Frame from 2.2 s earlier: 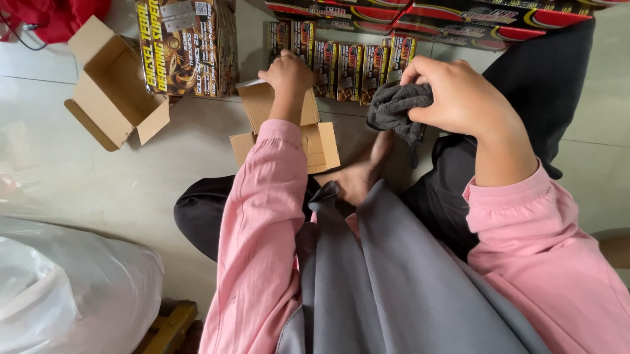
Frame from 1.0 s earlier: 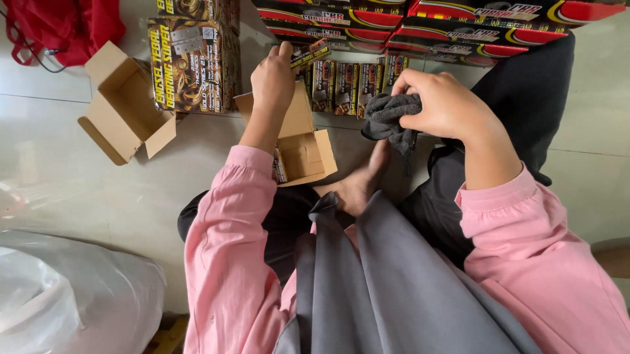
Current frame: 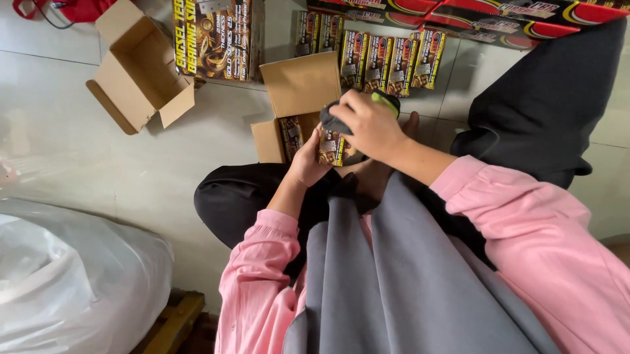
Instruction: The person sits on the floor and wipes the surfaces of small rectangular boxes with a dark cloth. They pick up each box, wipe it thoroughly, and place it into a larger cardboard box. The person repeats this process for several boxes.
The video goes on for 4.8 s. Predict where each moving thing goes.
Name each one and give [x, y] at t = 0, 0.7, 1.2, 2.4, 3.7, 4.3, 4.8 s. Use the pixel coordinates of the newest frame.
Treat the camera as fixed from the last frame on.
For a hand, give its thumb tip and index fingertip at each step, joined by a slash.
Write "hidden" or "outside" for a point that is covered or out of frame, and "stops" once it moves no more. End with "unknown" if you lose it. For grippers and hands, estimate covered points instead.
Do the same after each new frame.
dark gray cloth: [345, 118] [351, 130] [352, 132] [341, 153] [344, 124] [351, 114] [332, 138]
small yellow and brown printed box: [333, 144] [330, 129] [327, 128] [327, 130] [327, 140] [318, 136] [325, 141]
left hand: [320, 128]/[330, 115] [316, 131]/[326, 118] [312, 130]/[324, 118] [307, 125]/[326, 120] [340, 147]/[336, 128] [309, 129]/[323, 131] [316, 130]/[327, 136]
right hand: [341, 122]/[334, 113] [326, 153]/[325, 147] [326, 161]/[324, 153] [324, 167]/[324, 161] [339, 120]/[338, 116] [348, 113]/[349, 103] [328, 140]/[324, 131]

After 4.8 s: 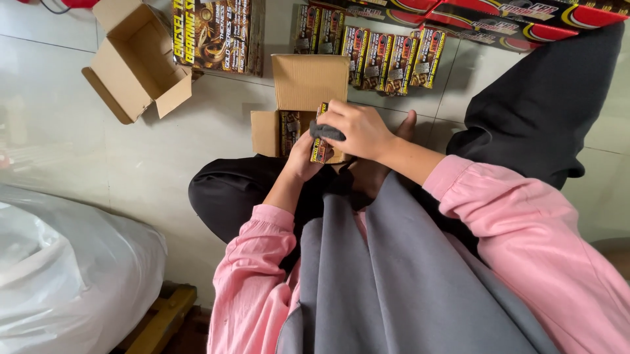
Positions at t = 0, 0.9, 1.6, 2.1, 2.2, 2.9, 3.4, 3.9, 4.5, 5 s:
dark gray cloth: [330, 133] [326, 149] [323, 151] [327, 147] [327, 143] [340, 106] [334, 122] [334, 123] [334, 116] [326, 132]
small yellow and brown printed box: [322, 136] [321, 128] [314, 123] [304, 117] [305, 118] [322, 131] [319, 135] [317, 136] [318, 123] [318, 121]
left hand: [314, 124]/[325, 131] [316, 118]/[328, 128] [301, 110]/[324, 115] [295, 117]/[309, 111] [299, 120]/[308, 109] [315, 124]/[320, 115] [310, 122]/[317, 121] [309, 121]/[315, 121] [310, 121]/[321, 118] [307, 118]/[319, 128]
right hand: [326, 134]/[321, 125] [321, 153]/[317, 140] [320, 153]/[320, 145] [324, 147]/[315, 138] [324, 145]/[318, 133] [331, 108]/[329, 93] [329, 120]/[320, 112] [328, 122]/[320, 112] [332, 116]/[324, 108] [328, 132]/[321, 125]

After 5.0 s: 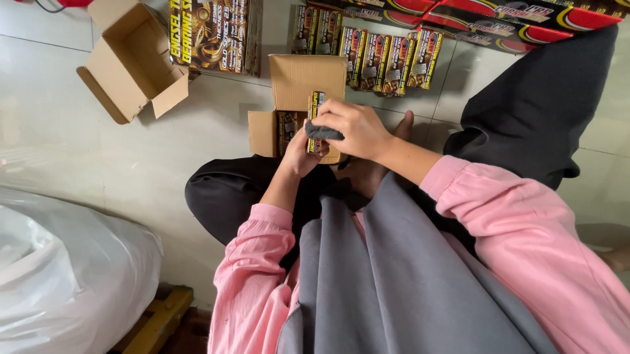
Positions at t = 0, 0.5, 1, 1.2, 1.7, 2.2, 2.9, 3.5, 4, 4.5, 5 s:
dark gray cloth: [325, 133] [320, 154] [321, 153] [324, 136] [333, 167] [324, 154] [325, 159] [325, 157] [327, 154] [331, 135] [336, 110]
left hand: [305, 119]/[318, 128] [304, 117]/[321, 105] [303, 117]/[324, 105] [301, 119]/[316, 114] [302, 117]/[309, 103] [295, 118]/[320, 101] [305, 116]/[330, 125] [306, 106]/[332, 115] [307, 106]/[330, 117] [305, 115]/[328, 124] [307, 117]/[330, 124]
right hand: [327, 132]/[319, 126] [318, 155]/[315, 148] [320, 154]/[317, 146] [324, 136]/[321, 131] [333, 173]/[327, 166] [321, 151]/[313, 148] [325, 158]/[321, 152] [322, 158]/[322, 153] [325, 159]/[324, 151] [330, 139]/[328, 132] [334, 108]/[335, 107]

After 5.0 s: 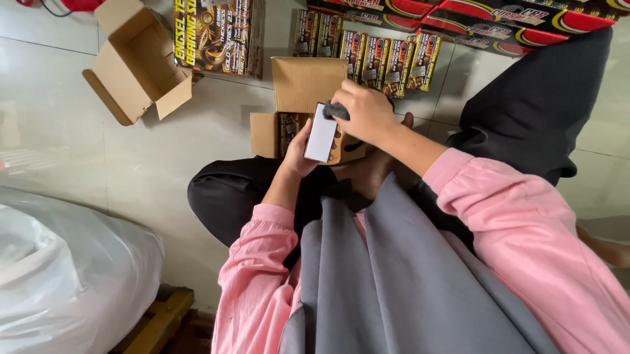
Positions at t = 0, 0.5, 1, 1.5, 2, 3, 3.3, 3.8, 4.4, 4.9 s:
dark gray cloth: [339, 112] [353, 98] [355, 101] [348, 114] [349, 114] [395, 91] [423, 84] [417, 80] [413, 85] [405, 92]
small yellow and brown printed box: [321, 133] [325, 136] [309, 131] [317, 133] [314, 134] [305, 127] stops
small yellow and brown printed box: [306, 33] [306, 33] [306, 33] [306, 33] [306, 33] [306, 33] [306, 33] [308, 26] [305, 31] [297, 23]
left hand: [309, 119]/[333, 126] [315, 125]/[327, 110] [324, 138]/[300, 122] [323, 142]/[313, 123] [329, 140]/[297, 120] [322, 117]/[284, 111] [311, 27]/[308, 20] [308, 45]/[304, 46] [311, 29]/[294, 33] [296, 23]/[285, 32]
right hand: [337, 111]/[338, 110] [347, 96]/[350, 87] [348, 102]/[353, 88] [346, 118]/[346, 106] [347, 116]/[347, 104] [386, 86]/[393, 70] [410, 78]/[421, 62] [410, 81]/[410, 60] [407, 86]/[407, 67] [394, 98]/[401, 74]

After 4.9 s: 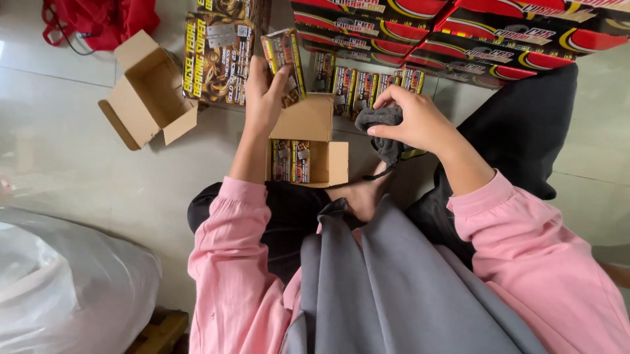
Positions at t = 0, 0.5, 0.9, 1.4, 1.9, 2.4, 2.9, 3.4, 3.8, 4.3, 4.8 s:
dark gray cloth: [382, 126] [344, 150] [327, 162] [326, 147] [327, 145] [324, 150] [327, 142] [324, 157] [311, 184] [314, 181] [320, 169]
small yellow and brown printed box: [285, 67] [311, 166] [316, 160] [318, 165] [318, 163] [320, 161] [319, 161] [312, 159] [309, 157] [307, 154] [304, 154]
left hand: [284, 67]/[275, 74] [308, 155]/[313, 128] [302, 146]/[312, 129] [309, 149]/[321, 136] [309, 151]/[319, 141] [311, 146]/[322, 136] [308, 150]/[323, 145] [305, 144]/[323, 145] [297, 137]/[321, 143] [291, 141]/[313, 142] [289, 136]/[316, 137]
right hand: [373, 131]/[379, 110] [327, 149]/[329, 138] [316, 166]/[314, 157] [320, 147]/[319, 141] [322, 142]/[323, 136] [320, 149]/[321, 141] [322, 139]/[321, 134] [317, 155]/[317, 149] [307, 186]/[311, 179] [310, 185]/[313, 175] [314, 174]/[315, 164]

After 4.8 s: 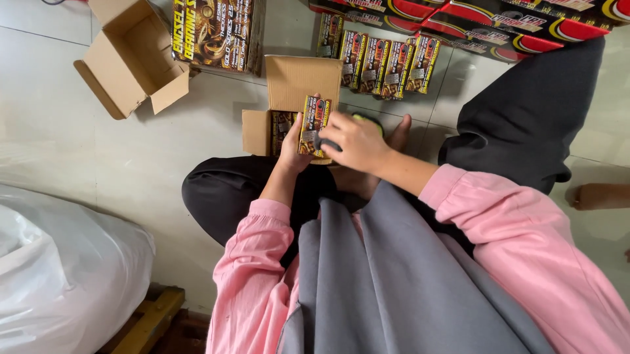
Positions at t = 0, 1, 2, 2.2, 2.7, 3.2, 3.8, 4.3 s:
dark gray cloth: [331, 144] [342, 109] [339, 117] [364, 99] [350, 113] [346, 119] [341, 125] [350, 108]
small yellow and brown printed box: [314, 126] [321, 134] [325, 139] [330, 136] [328, 130] [324, 132] [324, 137] [309, 128]
left hand: [298, 105]/[326, 108] [310, 117]/[334, 127] [318, 124]/[335, 120] [337, 144]/[340, 118] [339, 135]/[335, 113] [334, 132]/[334, 114] [335, 135]/[334, 117] [295, 115]/[317, 127]
right hand: [324, 148]/[326, 137] [335, 109]/[338, 103] [333, 116]/[333, 111] [356, 90]/[358, 84] [342, 111]/[346, 103] [338, 117]/[340, 111] [334, 124]/[336, 115] [342, 103]/[342, 94]

